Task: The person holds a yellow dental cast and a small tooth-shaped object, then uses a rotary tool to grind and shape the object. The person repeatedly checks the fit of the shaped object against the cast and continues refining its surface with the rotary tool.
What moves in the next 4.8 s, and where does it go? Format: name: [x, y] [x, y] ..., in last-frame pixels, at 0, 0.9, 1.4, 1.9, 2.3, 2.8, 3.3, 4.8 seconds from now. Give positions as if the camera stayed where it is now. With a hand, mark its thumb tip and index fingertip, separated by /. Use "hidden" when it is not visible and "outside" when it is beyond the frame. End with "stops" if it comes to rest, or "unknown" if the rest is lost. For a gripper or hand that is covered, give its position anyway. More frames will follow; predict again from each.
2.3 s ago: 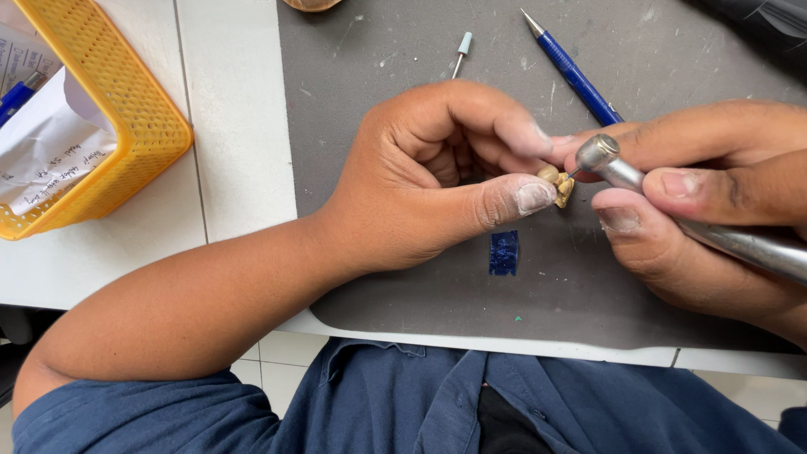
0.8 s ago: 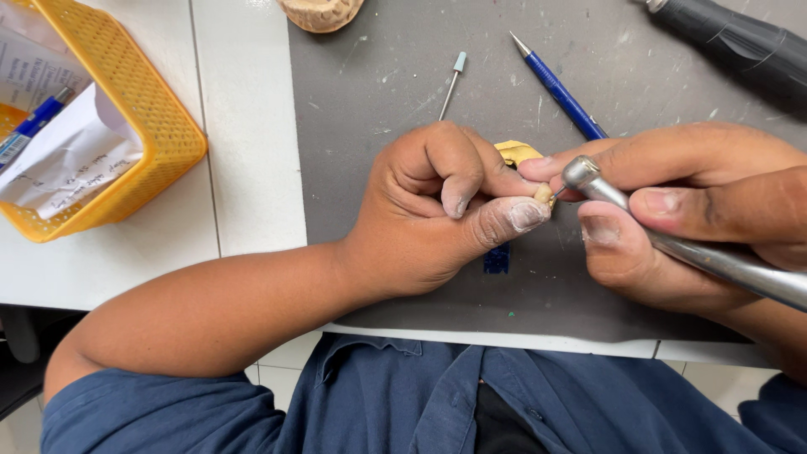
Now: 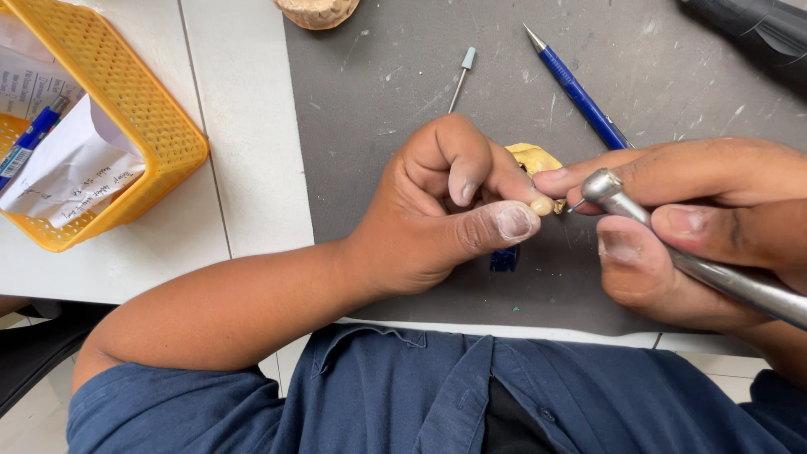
small tooth-shaped crown: [541, 206] [494, 211] [529, 212] [541, 201] [533, 183] [528, 171] [530, 174] [515, 204]
silver dental rotary handpiece: [696, 262] [689, 303] [697, 284] [699, 276] [697, 268] [683, 270] [683, 262] [668, 288]
left hand: [515, 215]/[462, 202] [471, 209]/[522, 135] [507, 213]/[519, 141] [515, 202]/[519, 151] [505, 180]/[506, 147] [502, 169]/[521, 157] [513, 188]/[528, 166] [513, 228]/[503, 176]
right hand: [616, 224]/[634, 207] [655, 258]/[594, 245] [664, 234]/[600, 222] [623, 215]/[567, 203] [624, 229]/[614, 205] [596, 226]/[610, 205] [598, 226]/[609, 196] [614, 241]/[566, 217]

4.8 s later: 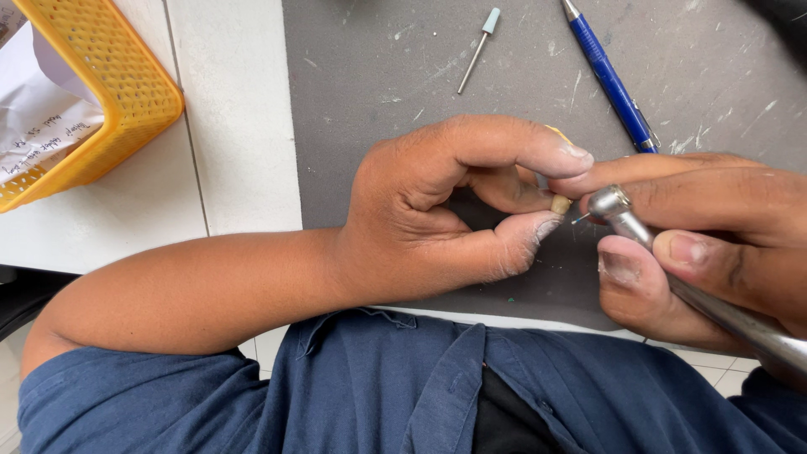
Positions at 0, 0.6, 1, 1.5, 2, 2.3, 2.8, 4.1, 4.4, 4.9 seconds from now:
left hand: [549, 230]/[554, 170] [539, 242]/[559, 121] [545, 245]/[563, 129] [533, 235]/[551, 112] [538, 237]/[551, 106] [542, 244]/[558, 110] [549, 246]/[552, 106] [548, 241]/[557, 117] [544, 238]/[561, 115] [547, 239]/[560, 122]
right hand: [653, 244]/[588, 201] [640, 248]/[591, 240] [635, 256]/[583, 234] [616, 244]/[614, 224] [594, 249]/[623, 231] [587, 243]/[621, 208] [599, 242]/[621, 211] [581, 246]/[616, 212] [585, 249]/[609, 213] [583, 249]/[609, 215]

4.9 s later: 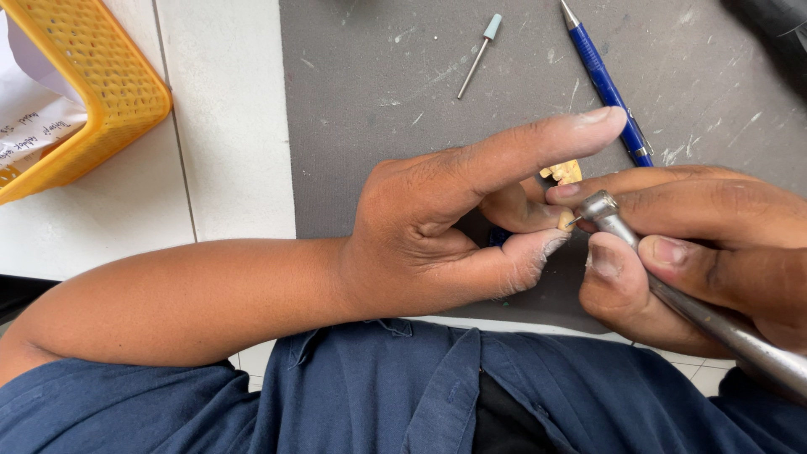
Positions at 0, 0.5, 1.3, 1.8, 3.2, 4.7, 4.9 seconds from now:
silver dental rotary handpiece: [695, 309] [695, 310] [694, 309] [695, 305] [716, 314] [689, 314] [688, 315]
left hand: [556, 248]/[577, 133] [552, 255]/[577, 136] [548, 250]/[583, 130] [547, 248]/[580, 125] [553, 245]/[574, 143] [550, 242]/[573, 178] [550, 243]/[571, 179]
right hand: [590, 257]/[619, 226] [592, 255]/[626, 222] [595, 261]/[629, 224] [600, 256]/[644, 222] [626, 262]/[638, 230] [595, 250]/[636, 244] [605, 249]/[647, 247]

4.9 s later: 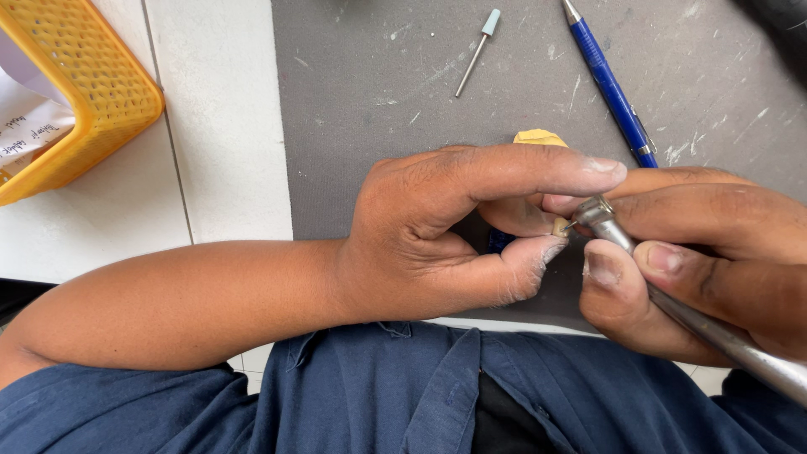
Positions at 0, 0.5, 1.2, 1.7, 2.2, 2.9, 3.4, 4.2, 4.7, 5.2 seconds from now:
small tooth-shaped crown: [560, 227] [561, 228] [567, 234] [573, 249] [572, 264] [566, 269] stops
silver dental rotary handpiece: [694, 319] [693, 321] [710, 314] [719, 321] [707, 322] [698, 328] [701, 332] stops
left hand: [553, 246]/[574, 181] [556, 245]/[577, 186] [551, 258]/[574, 134] [559, 259]/[574, 47] [558, 267]/[603, 73] [556, 272]/[631, 117] [553, 276]/[630, 115] [549, 272]/[612, 190] [547, 273]/[594, 217] [561, 273]/[605, 216]
right hand: [608, 251]/[651, 249] [604, 250]/[648, 254] [617, 258]/[644, 228] [619, 267]/[684, 231] [611, 283]/[667, 252] [594, 276]/[638, 252] [597, 276]/[660, 260] [593, 279]/[648, 254] [592, 276]/[660, 262] [591, 280]/[663, 263]

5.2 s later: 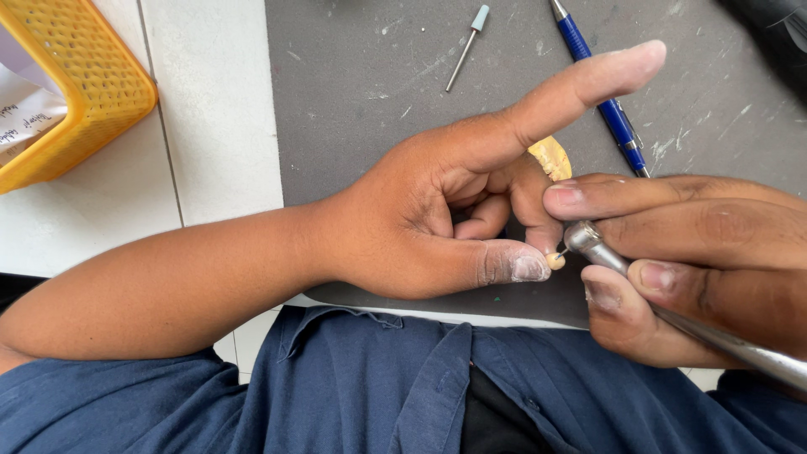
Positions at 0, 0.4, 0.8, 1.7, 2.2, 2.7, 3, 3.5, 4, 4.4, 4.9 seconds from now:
small tooth-shaped crown: [556, 261] [561, 248] [567, 244] [567, 240] [568, 239] [567, 237] [569, 236] [567, 223] stops
silver dental rotary handpiece: [690, 324] [708, 313] [710, 315] [707, 319] [710, 320] [710, 320] [719, 315] [719, 318] [724, 319] [715, 313] [716, 313]
left hand: [548, 261]/[593, 203] [528, 257]/[576, 89] [531, 261]/[567, 117] [534, 259]/[574, 115] [535, 258]/[573, 115] [535, 255]/[567, 104] [545, 257]/[560, 104] [540, 249]/[548, 101] [544, 246]/[550, 106] stops
right hand: [581, 270]/[652, 250] [619, 274]/[674, 243] [621, 278]/[663, 243] [598, 264]/[632, 227] [600, 266]/[633, 232] [602, 269]/[645, 231] [612, 276]/[659, 234] [613, 263]/[638, 235] [601, 257]/[660, 225] [607, 254]/[665, 220] [610, 247]/[683, 215]

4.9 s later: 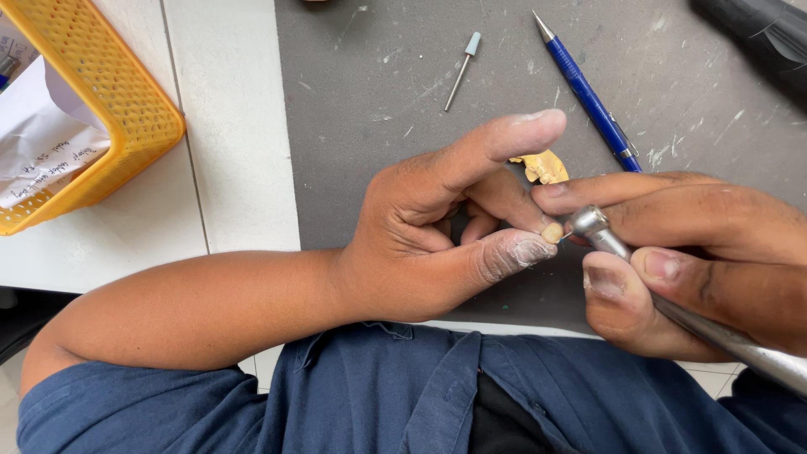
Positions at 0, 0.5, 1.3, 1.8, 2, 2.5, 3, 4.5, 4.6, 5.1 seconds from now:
small tooth-shaped crown: [552, 233] [547, 237] [547, 253] [547, 253] [546, 254] [547, 256] [548, 256] [553, 231] [558, 224] [549, 224]
silver dental rotary handpiece: [691, 320] [698, 304] [684, 321] [682, 320] [681, 321] [684, 324] [683, 324] [712, 315] [713, 315] [692, 323]
left hand: [531, 256]/[531, 136] [529, 255]/[524, 93] [532, 266]/[537, 87] [534, 266]/[540, 91] [533, 265]/[539, 91] [531, 266]/[538, 97] [533, 266]/[543, 97] [541, 251]/[553, 167] [541, 246]/[550, 188] [530, 247]/[530, 218]
right hand: [598, 260]/[653, 230] [610, 262]/[643, 228] [588, 280]/[626, 245] [581, 278]/[621, 246] [581, 278]/[616, 248] [581, 279]/[626, 253] [580, 278]/[631, 258] [645, 278]/[631, 244] [645, 258]/[604, 240] [625, 277]/[596, 265]

